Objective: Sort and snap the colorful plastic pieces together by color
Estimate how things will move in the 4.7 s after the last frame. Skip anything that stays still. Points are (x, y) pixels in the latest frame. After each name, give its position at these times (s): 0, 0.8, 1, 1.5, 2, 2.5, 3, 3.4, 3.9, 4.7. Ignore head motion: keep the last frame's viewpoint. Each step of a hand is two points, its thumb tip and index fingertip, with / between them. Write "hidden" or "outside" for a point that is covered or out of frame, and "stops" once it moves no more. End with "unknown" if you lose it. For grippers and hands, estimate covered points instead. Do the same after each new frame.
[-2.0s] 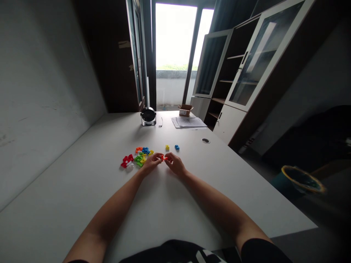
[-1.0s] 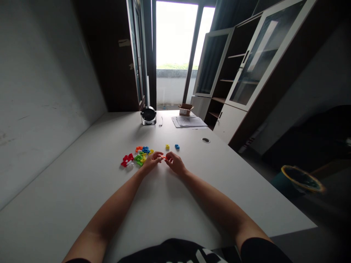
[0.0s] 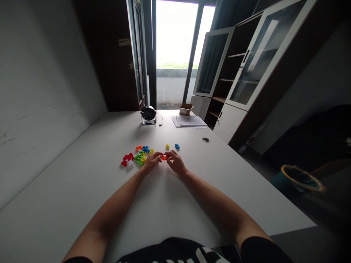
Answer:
orange plastic piece: (164, 157) (164, 157) (163, 155) (164, 156) (164, 156) (173, 147) (187, 147) stops
yellow plastic piece: (151, 151) (151, 151) (151, 151) (151, 151) (151, 151) (151, 151) (151, 151) (151, 151) (153, 152) (159, 157)
right hand: (167, 159)/(164, 156) (167, 159)/(165, 158) (167, 158)/(165, 157) (166, 158)/(166, 157) (167, 157)/(167, 156) (175, 149)/(177, 148) (188, 149)/(188, 149) (188, 149)/(188, 146) (188, 149)/(187, 147) (172, 157)/(169, 158)

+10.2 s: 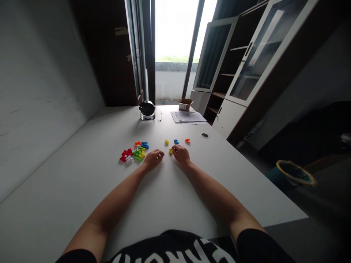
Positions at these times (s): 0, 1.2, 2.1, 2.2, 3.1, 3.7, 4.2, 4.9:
yellow plastic piece: (171, 151) (170, 139) (166, 141) stops
right hand: (174, 150)/(172, 150) (171, 144)/(170, 142) (167, 144)/(166, 142) (167, 144)/(166, 141) (164, 146)/(163, 142) stops

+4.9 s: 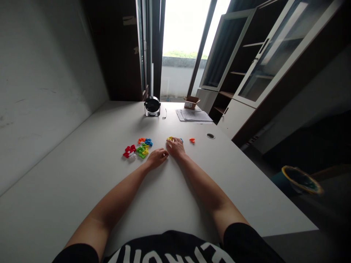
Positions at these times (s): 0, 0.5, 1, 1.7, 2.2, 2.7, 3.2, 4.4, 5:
blue plastic piece: hidden hidden (151, 144) (151, 144) (151, 144) (152, 144) (153, 145) (156, 149) (157, 149)
left hand: (167, 156)/(169, 157) (167, 156)/(169, 156) (167, 156)/(169, 157) (168, 156)/(169, 157) (167, 156)/(169, 157) (155, 149)/(155, 146) stops

